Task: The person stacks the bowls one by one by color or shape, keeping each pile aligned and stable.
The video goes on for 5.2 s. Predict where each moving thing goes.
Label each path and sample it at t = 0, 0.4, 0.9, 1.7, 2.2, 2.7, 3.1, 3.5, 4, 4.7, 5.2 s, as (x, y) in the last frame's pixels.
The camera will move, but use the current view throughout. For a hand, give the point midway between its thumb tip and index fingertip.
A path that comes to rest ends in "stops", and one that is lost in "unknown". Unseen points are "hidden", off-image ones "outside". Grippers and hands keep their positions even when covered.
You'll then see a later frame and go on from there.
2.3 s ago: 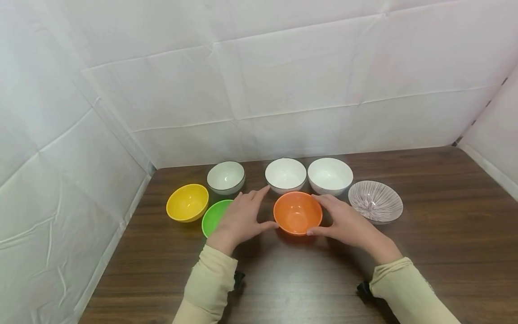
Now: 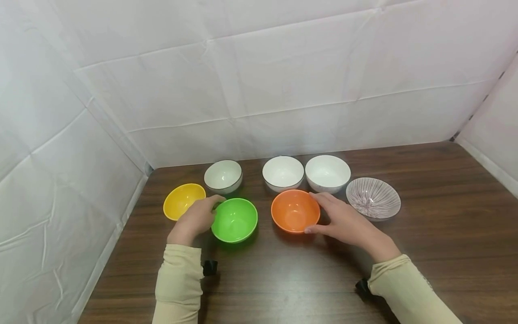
bright green plastic bowl: (235, 221) (236, 221) (237, 216) (246, 204) (261, 198) (276, 200) (283, 202) (288, 201) (291, 200) (293, 198) (293, 203)
left hand: (225, 204) (228, 204) (228, 200) (232, 190) (245, 185) (257, 186) (263, 187) (266, 188) (268, 190) (279, 199) (280, 204)

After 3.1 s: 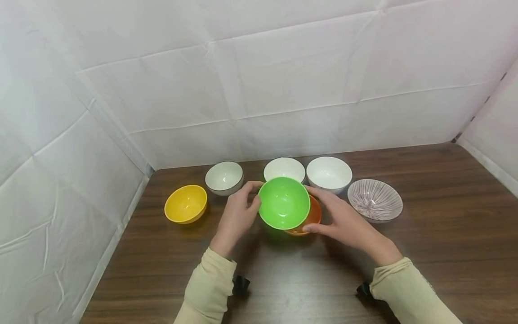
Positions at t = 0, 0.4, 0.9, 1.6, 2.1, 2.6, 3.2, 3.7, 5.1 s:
bright green plastic bowl: (284, 203) (289, 203) (293, 201) (294, 200) (294, 204) (295, 208) stops
left hand: (264, 189) (267, 189) (269, 191) (280, 201) (281, 206) (283, 209) (285, 210) (286, 212) (269, 206)
right hand: (303, 206) (308, 203) (309, 202) (312, 201) (312, 205) (312, 209) stops

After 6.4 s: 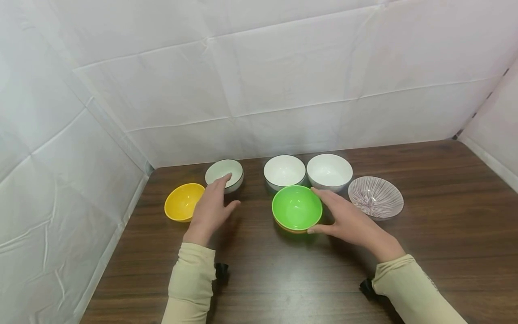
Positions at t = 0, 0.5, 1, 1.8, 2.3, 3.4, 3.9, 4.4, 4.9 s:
yellow plastic bowl: (185, 202) (185, 202) (185, 202) (188, 201) (188, 200) (207, 182) (235, 182) (263, 187) (284, 196)
left hand: (239, 188) (224, 184) (202, 186) (195, 198) (194, 196) (212, 180) (240, 180) (265, 186) (284, 196)

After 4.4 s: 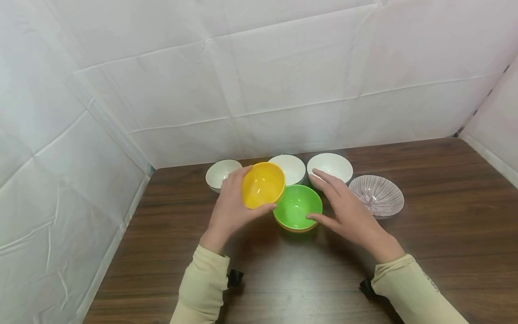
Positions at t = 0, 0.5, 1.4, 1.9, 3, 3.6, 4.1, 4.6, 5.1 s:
yellow plastic bowl: (263, 186) (283, 195) (294, 200) (295, 200) (297, 203) stops
left hand: (265, 186) (285, 195) (295, 201) (295, 202) (297, 205) unknown

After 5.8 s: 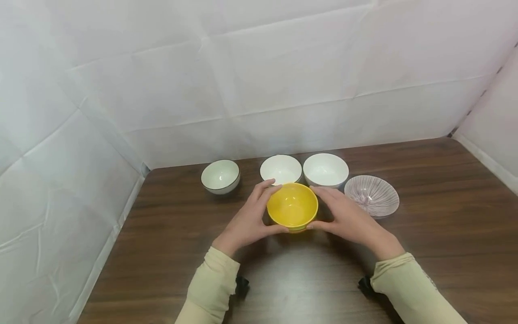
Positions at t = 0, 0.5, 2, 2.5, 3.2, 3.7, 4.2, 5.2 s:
left hand: (286, 207) (250, 184) (216, 177) (216, 177) (219, 178) stops

